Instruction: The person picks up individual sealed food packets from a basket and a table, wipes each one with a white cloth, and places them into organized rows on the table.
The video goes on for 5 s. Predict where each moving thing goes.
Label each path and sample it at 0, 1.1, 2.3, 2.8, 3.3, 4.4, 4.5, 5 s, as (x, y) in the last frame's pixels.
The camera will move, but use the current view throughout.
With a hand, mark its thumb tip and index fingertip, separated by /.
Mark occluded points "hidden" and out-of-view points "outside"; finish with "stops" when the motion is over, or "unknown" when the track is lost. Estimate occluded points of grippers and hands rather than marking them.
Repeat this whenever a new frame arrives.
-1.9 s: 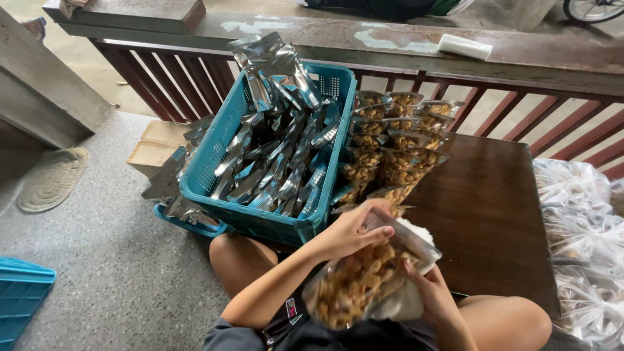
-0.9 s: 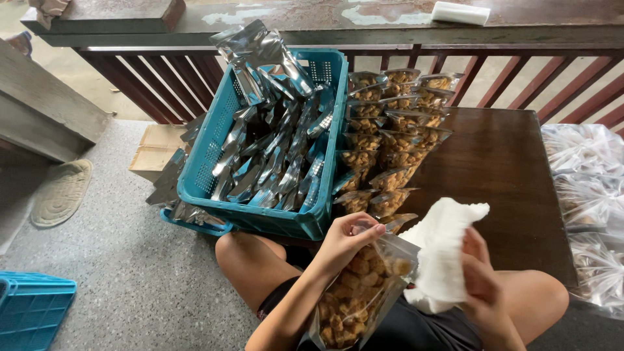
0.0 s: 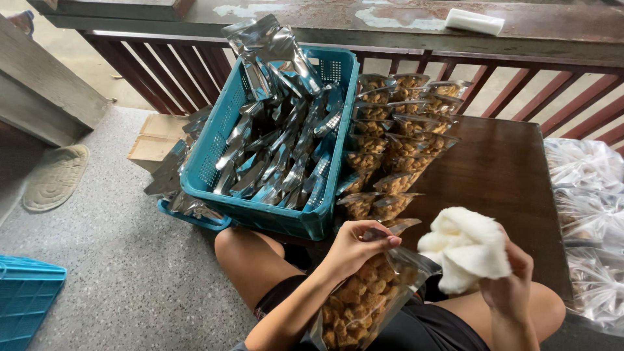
white cloth: (466, 249) (402, 259) (397, 249) (462, 283) (424, 308) (417, 270) (399, 292) (421, 226)
clear and silver snack packet: (369, 297) (372, 310) (365, 307) (373, 301) (365, 315) (420, 217) (402, 218) (396, 240)
left hand: (397, 241)/(396, 241) (388, 254)/(393, 252) (376, 245)/(383, 243) (373, 258)/(377, 248) (384, 268)/(396, 254) (405, 239)/(382, 194) (397, 223)/(375, 182) (399, 277)/(402, 231)
right hand: (499, 250)/(487, 236) (414, 265)/(395, 249) (410, 276)/(398, 249) (449, 259)/(450, 260) (405, 275)/(402, 258) (420, 261)/(400, 250) (404, 296)/(393, 260) (424, 222)/(416, 215)

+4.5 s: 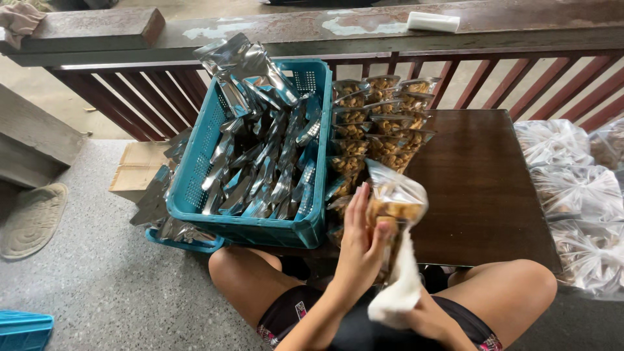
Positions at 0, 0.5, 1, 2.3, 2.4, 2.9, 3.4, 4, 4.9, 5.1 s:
white cloth: (400, 288) (412, 221) (394, 226) (415, 232) (407, 232) (401, 283) (500, 280) (433, 213) (461, 234) (451, 231)
clear and silver snack packet: (393, 214) (390, 237) (372, 221) (398, 215) (392, 215) (381, 213) (499, 216) (430, 158) (415, 166) (415, 166)
left hand: (388, 219)/(363, 182) (397, 272)/(395, 228) (383, 262)/(372, 207) (380, 245)/(389, 205) (383, 248)/(379, 206) (359, 202)/(364, 181) (484, 205)/(489, 190) (429, 157)/(427, 149) (266, 79)/(258, 87) (266, 78)/(263, 83)
right hand: (405, 291)/(390, 257) (415, 216)/(407, 210) (373, 239)/(387, 194) (380, 239)/(413, 195) (387, 226)/(404, 195) (396, 286)/(430, 238) (506, 235)/(514, 215) (427, 164)/(437, 156) (481, 196)/(468, 198) (487, 196)/(473, 198)

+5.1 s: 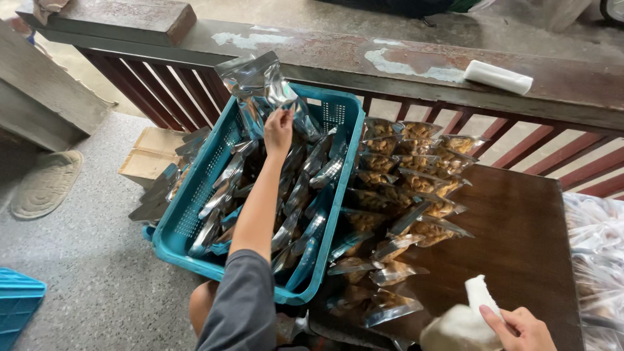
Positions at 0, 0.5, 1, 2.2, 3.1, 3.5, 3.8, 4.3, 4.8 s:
white cloth: (466, 322) outside outside outside outside outside outside outside outside
clear and silver snack packet: (285, 98) (328, 262) outside outside outside outside outside outside outside
left hand: (288, 109)/(284, 112) (303, 230)/(315, 219) outside (371, 317)/(371, 312) outside outside outside outside outside/(383, 345)
right hand: (517, 295)/(500, 288) (486, 336)/(474, 319) outside/(431, 350) outside outside outside outside outside outside

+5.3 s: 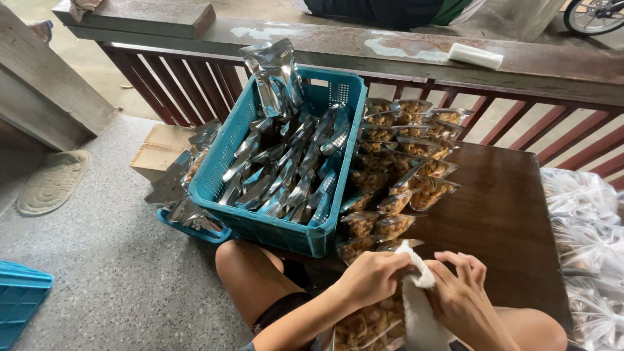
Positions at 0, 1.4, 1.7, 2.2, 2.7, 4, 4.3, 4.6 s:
white cloth: (417, 297) (416, 294) (414, 286) (424, 233) (429, 251) (433, 269) (443, 265) (442, 293)
clear and silver snack packet: (371, 322) (394, 275) (395, 243) (407, 253) (407, 253) (414, 246) (418, 251) (419, 244)
left hand: (394, 276)/(408, 269) (390, 211)/(377, 206) (410, 247)/(387, 209) (433, 315)/(409, 232) (418, 292)/(406, 221) (381, 279)/(400, 231) (425, 293)/(411, 232) (408, 259)/(403, 211)
right hand: (426, 292)/(425, 267) (389, 302)/(398, 275) (386, 291)/(395, 261) (430, 256)/(423, 225) (417, 252)/(417, 226) (415, 275)/(420, 250) (419, 273)/(419, 248) (430, 290)/(429, 267)

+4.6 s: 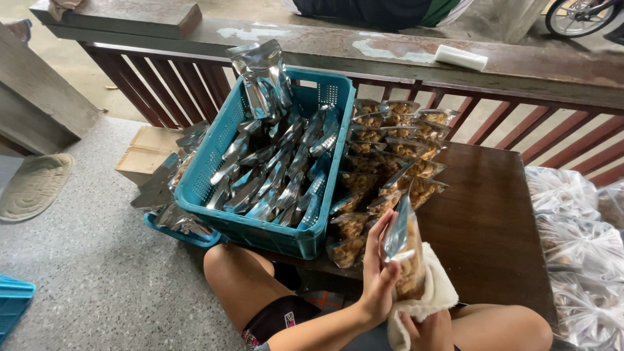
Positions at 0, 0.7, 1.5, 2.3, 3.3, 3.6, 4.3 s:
white cloth: (429, 292) (420, 294) (410, 249) (344, 210) (351, 203) (394, 260) (407, 319)
clear and silver snack packet: (405, 246) (469, 256) (427, 192) (417, 208) stops
clear and silver snack packet: (266, 72) (266, 72) (266, 72) (259, 74) (314, 119) (336, 224) (350, 311)
left hand: (392, 263)/(387, 213) (471, 254)/(479, 248) (420, 197)/(438, 181) (257, 87)/(242, 84) (326, 140)/(312, 121) (373, 271)/(392, 222) (395, 271)/(384, 266)
right hand: (417, 290)/(416, 267) (451, 272)/(435, 267) (427, 226)/(411, 227) (356, 192)/(352, 187) (348, 204)/(348, 188) (390, 266)/(393, 245) (407, 302)/(400, 294)

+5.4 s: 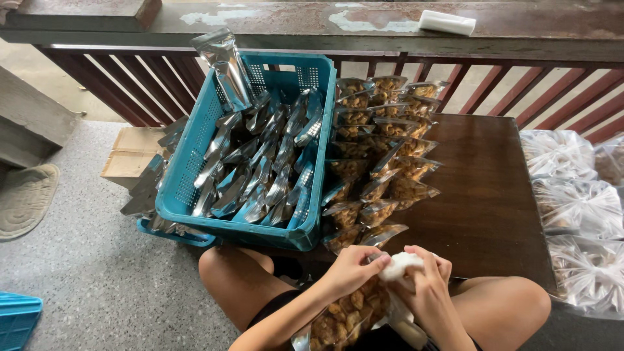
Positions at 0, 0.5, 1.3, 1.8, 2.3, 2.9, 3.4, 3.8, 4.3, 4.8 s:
white cloth: (400, 278) (404, 281) (403, 283) (418, 291) (380, 294) (388, 298) (392, 275) (411, 268) (390, 253) (393, 248)
clear and silver snack packet: (346, 312) (354, 317) (354, 315) (355, 311) (339, 321) (341, 318) (348, 298) (380, 270) (369, 217) (354, 208)
left hand: (387, 260)/(385, 263) (386, 261)/(387, 265) (379, 257)/(388, 253) (367, 268)/(380, 254) (367, 280)/(372, 269) (363, 266)/(371, 263) (351, 229)/(350, 229) (346, 199)/(354, 202) (360, 232)/(355, 200) (376, 257)/(371, 213)
right hand: (390, 288)/(401, 264) (401, 280)/(393, 269) (405, 295)/(396, 280) (425, 297)/(417, 280) (385, 278)/(376, 260) (391, 292)/(389, 276) (406, 279)/(401, 262) (404, 267)/(380, 262) (386, 279)/(379, 244) (378, 259)/(402, 222)

